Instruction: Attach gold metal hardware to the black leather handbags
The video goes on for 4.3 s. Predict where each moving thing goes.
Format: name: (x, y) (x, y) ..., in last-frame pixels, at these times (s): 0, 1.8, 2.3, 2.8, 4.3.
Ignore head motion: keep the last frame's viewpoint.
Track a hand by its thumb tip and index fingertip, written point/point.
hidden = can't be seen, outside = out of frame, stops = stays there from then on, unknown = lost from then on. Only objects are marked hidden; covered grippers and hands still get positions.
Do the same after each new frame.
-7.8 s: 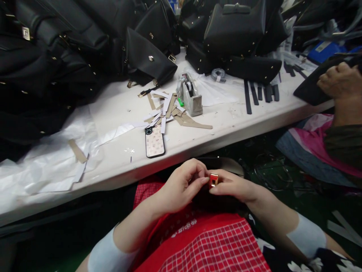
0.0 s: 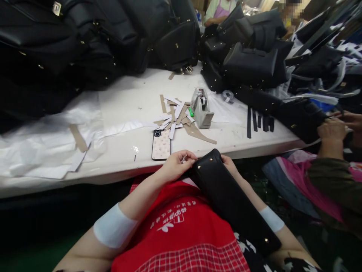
black leather handbag with gold clasp: (233, 202) hidden hidden (235, 190) (219, 176)
left hand: (196, 160)/(196, 160) (192, 163)/(193, 164) (226, 175)/(223, 183) (211, 169)/(206, 178) (193, 186)/(192, 191)

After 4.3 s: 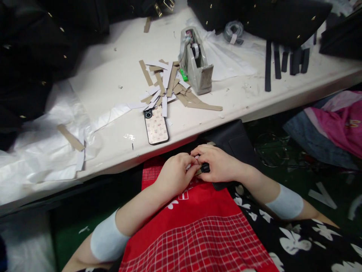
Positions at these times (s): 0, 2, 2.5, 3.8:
black leather handbag with gold clasp: (227, 151) (237, 156) (230, 178) (228, 165)
left hand: (198, 167)/(197, 171) (207, 146)/(198, 156) (208, 155)/(204, 160) (207, 152)/(207, 157)
right hand: (199, 174)/(198, 172) (265, 189)/(244, 180) (228, 173)/(228, 180) (217, 151)/(219, 155)

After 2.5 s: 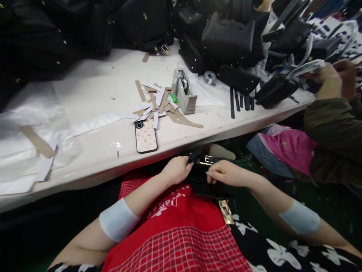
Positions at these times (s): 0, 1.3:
black leather handbag with gold clasp: (210, 181) (208, 172)
right hand: (209, 176)/(209, 182) (199, 161)/(201, 165)

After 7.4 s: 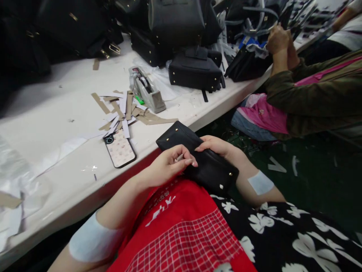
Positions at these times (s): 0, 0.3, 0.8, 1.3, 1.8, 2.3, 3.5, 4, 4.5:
black leather handbag with gold clasp: (198, 159) (195, 157) (195, 159) (212, 145) (228, 132) (215, 143) hidden hidden (200, 161)
left hand: (193, 160)/(189, 162) (217, 190)/(222, 187) (221, 193)/(215, 194) (173, 166)/(170, 165) (203, 152)/(196, 155) (201, 157)/(198, 156) (158, 156)/(156, 155) (171, 140)/(171, 141) (187, 135)/(179, 157)

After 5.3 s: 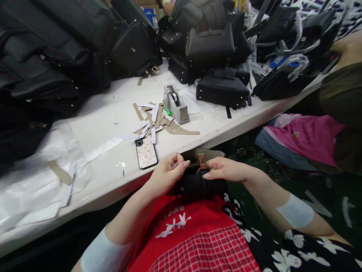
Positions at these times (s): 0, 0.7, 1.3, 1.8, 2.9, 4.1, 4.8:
black leather handbag with gold clasp: (201, 180) (200, 170) (201, 171) (198, 168) (201, 169) (198, 174) (202, 173)
left hand: (192, 162)/(181, 169) (193, 153)/(192, 157) (202, 152)/(197, 161) (193, 160)/(195, 156) (195, 161)/(196, 159) (201, 166)/(196, 173) (199, 160)/(193, 168)
right hand: (205, 178)/(201, 179) (198, 163)/(197, 172) (199, 144)/(195, 149) (198, 142)/(201, 149) (200, 143)/(201, 150) (200, 160)/(197, 154) (198, 152)/(201, 154)

